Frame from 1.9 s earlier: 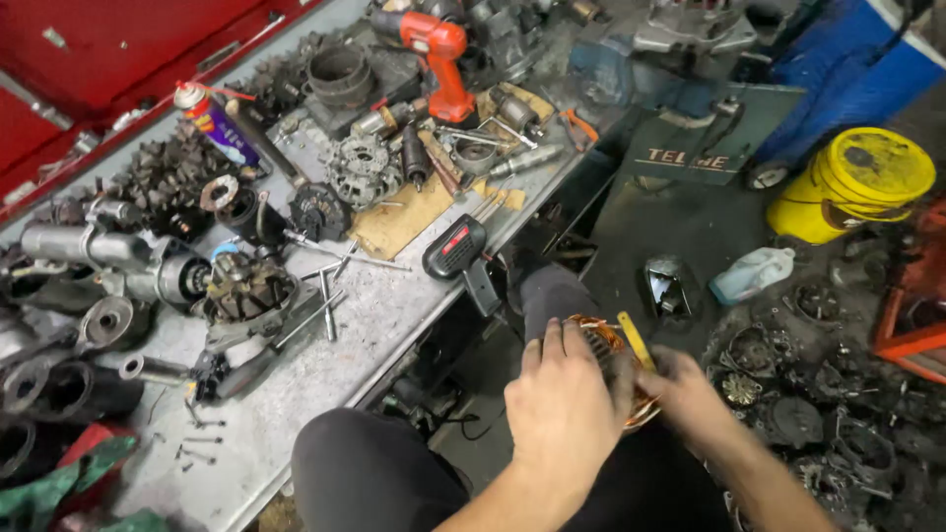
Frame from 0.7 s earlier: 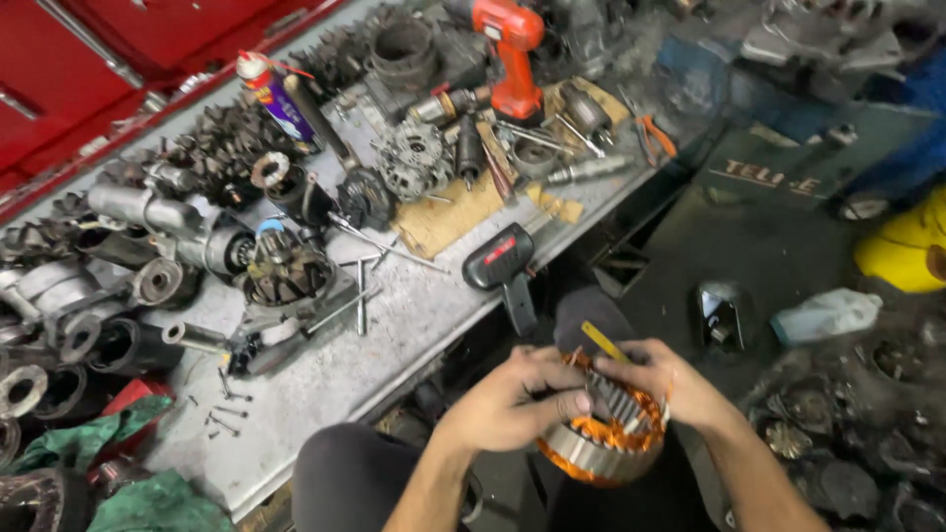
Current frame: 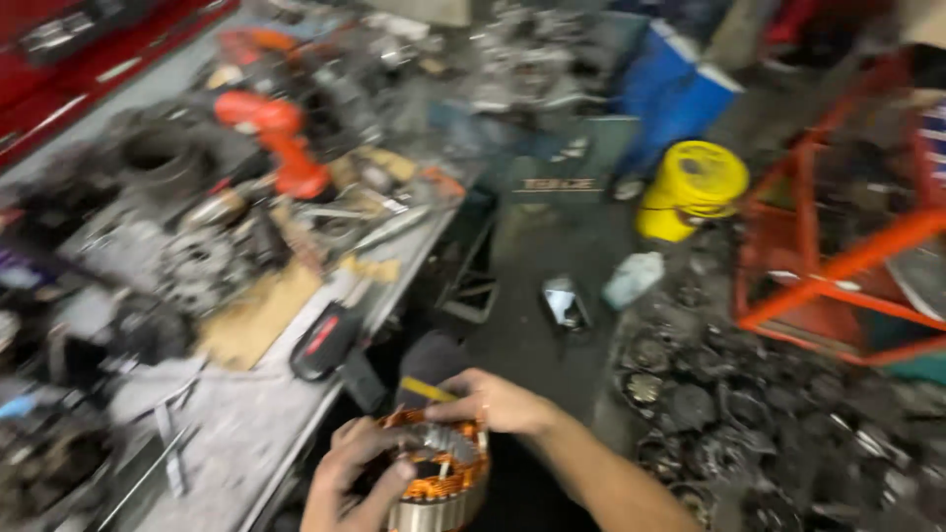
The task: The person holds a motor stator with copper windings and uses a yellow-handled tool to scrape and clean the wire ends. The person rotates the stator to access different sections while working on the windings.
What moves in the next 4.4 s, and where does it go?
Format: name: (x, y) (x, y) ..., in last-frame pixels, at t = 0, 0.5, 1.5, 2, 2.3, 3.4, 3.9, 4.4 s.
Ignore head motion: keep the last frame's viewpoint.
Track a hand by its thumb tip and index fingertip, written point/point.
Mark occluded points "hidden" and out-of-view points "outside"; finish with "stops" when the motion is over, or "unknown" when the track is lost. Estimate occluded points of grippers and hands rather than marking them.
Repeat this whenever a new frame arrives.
copper-wound motor stator: (433, 470) (468, 458) (469, 445) (452, 419) (482, 423) (422, 438) (447, 447) (437, 434)
yellow scraping tool: (427, 390) (457, 369) (463, 370) (542, 395) (529, 394) (491, 358) (473, 361) (521, 354)
left hand: (414, 475)/(414, 446) (459, 441)/(460, 424) (456, 423)/(451, 413) (445, 397)/(420, 404) (481, 397)/(460, 383) (485, 425)/(460, 424) (457, 415)/(439, 414) (461, 423)/(441, 410)
right hand: (435, 414)/(445, 425) (460, 403)/(455, 406) (468, 391)/(481, 413) (531, 419)/(524, 431) (537, 417)/(531, 427) (486, 386)/(496, 398) (462, 394)/(464, 390) (533, 387)/(532, 376)

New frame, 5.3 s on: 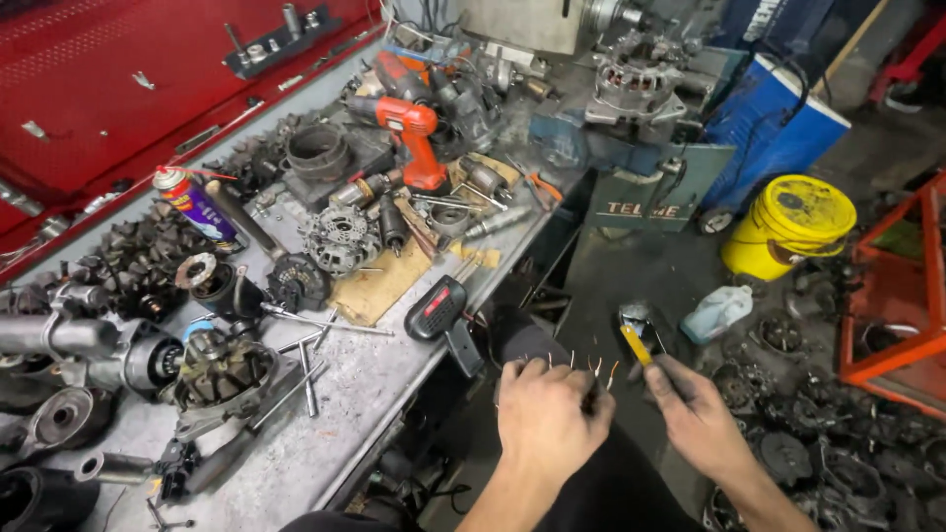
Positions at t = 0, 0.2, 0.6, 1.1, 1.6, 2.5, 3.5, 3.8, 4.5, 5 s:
copper-wound motor stator: (582, 402) (584, 404) (584, 404) (572, 407) (551, 439) (553, 443) (567, 449) (576, 455) (575, 463) (588, 450)
yellow scraping tool: (636, 344) (638, 350) (610, 371) (635, 370) (619, 392) (690, 375) (604, 365) (615, 368) (659, 332) (658, 409)
left hand: (601, 393)/(581, 398) (599, 380)/(591, 370) (602, 390)/(584, 396) (594, 403)/(575, 402) (522, 407)/(511, 411) (546, 383)/(550, 374) (568, 389)/(567, 374) (571, 388)/(578, 378) (570, 395)/(576, 386) (577, 386)/(574, 377)
right hand: (650, 377)/(638, 378) (653, 378)/(636, 387) (637, 389)/(649, 390) (654, 395)/(657, 383) (643, 407)/(622, 422) (656, 391)/(649, 377) (632, 383)/(638, 380) (644, 383)/(657, 386) (673, 354)/(675, 377) (654, 450)/(645, 418)

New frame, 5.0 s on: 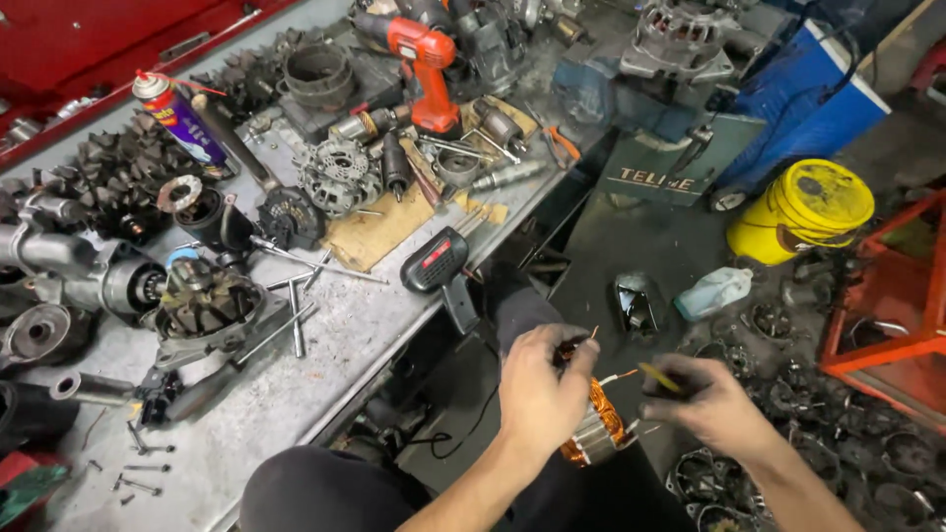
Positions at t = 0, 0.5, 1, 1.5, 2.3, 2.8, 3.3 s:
yellow scraping tool: (661, 378) (679, 390) (670, 371) (673, 342) (671, 339) (644, 349) (662, 323)
left hand: (586, 353)/(583, 342) (575, 345)/(571, 322) (582, 352)/(573, 330) (590, 361)/(592, 351) (589, 373)/(603, 350) (597, 370)/(600, 362) (598, 369)/(595, 370)
right hand: (651, 418)/(646, 387) (658, 445)/(655, 427) (646, 410)/(647, 398) (646, 392)/(644, 377) (676, 368)/(658, 378) (636, 388)/(632, 379) (683, 349)/(671, 338)

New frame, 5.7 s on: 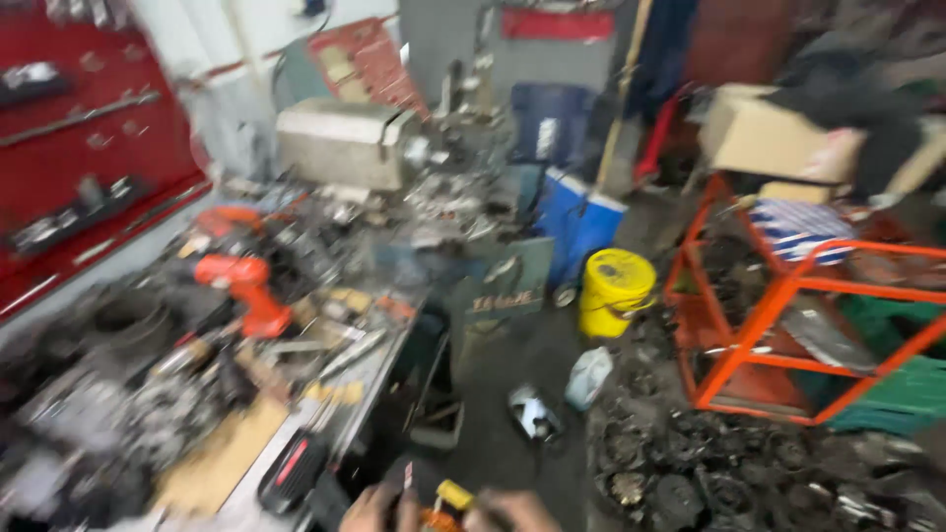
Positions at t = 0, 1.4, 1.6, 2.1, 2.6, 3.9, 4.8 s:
copper-wound motor stator: (436, 520) outside outside outside outside outside outside
yellow scraping tool: (457, 497) (442, 437) (418, 463) (405, 441) (409, 450) (387, 432) (401, 464)
left hand: (409, 496)/(404, 492) (398, 505)/(407, 501) (387, 504)/(397, 496) (365, 510)/(378, 500) (373, 508)/(377, 503) (363, 503)/(366, 496) (360, 503)/(366, 482)
right hand: (479, 516)/(477, 509) (462, 439)/(477, 434) (438, 459)/(442, 443) (423, 438)/(438, 437) (431, 473)/(431, 454) (422, 444)/(422, 425) (424, 469)/(420, 455)

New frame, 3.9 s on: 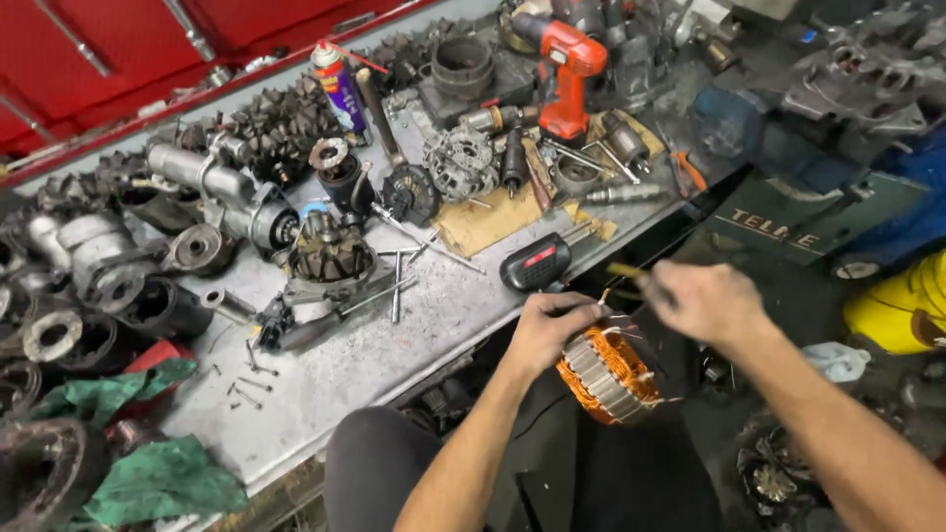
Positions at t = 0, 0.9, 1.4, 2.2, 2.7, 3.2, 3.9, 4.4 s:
copper-wound motor stator: (608, 374) (614, 385) (622, 393) (625, 386) (630, 392) (652, 399) (643, 394) (633, 398)
yellow scraping tool: (628, 272) (645, 308) (642, 297) (654, 310) (650, 319) (666, 324) (701, 312) (690, 320)
left hand: (600, 316)/(601, 312) (613, 317)/(621, 303) (622, 325)/(623, 321) (629, 323)/(634, 315) (630, 327)/(632, 320) (645, 338)/(656, 330) (645, 334)/(625, 319) (638, 349)/(647, 333)
right hand: (656, 303)/(666, 287) (667, 326)/(666, 312) (665, 319)/(687, 323) (677, 325)/(698, 333) (664, 331)/(681, 340) (678, 334)/(697, 334) (707, 334)/(708, 318) (683, 338)/(672, 324)

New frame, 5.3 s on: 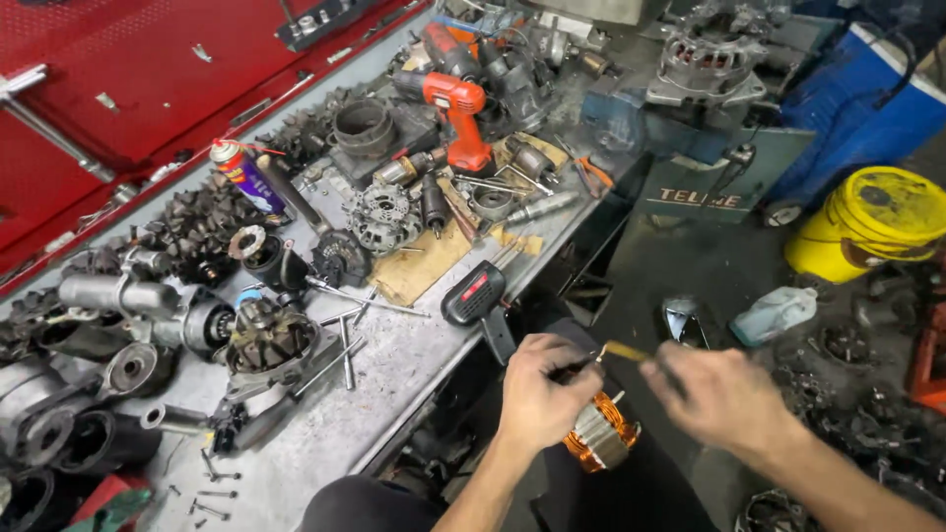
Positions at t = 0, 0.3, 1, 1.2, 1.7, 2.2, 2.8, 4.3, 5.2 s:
copper-wound motor stator: (599, 430) (592, 428) (551, 418) (546, 411) (544, 413) (552, 420) (543, 407) (558, 420) (568, 430)
yellow scraping tool: (627, 353) (600, 358) (556, 353) (571, 304) (563, 301) (562, 332) (570, 293) (579, 296) (586, 298)
left hand: (591, 374)/(591, 364) (591, 375)/(591, 364) (534, 367)/(542, 361) (533, 360)/(539, 353) (526, 360)/(534, 354) (527, 361)/(529, 349) (518, 351)/(523, 339) (538, 364)/(542, 349) (550, 359)/(554, 356)
right hand: (650, 372)/(668, 366) (625, 362)/(642, 360) (576, 352)/(589, 347) (590, 324)/(604, 327) (585, 333)/(596, 332) (581, 339)/(598, 335) (590, 304)/(607, 308) (601, 307)/(619, 307) (609, 309)/(630, 313)

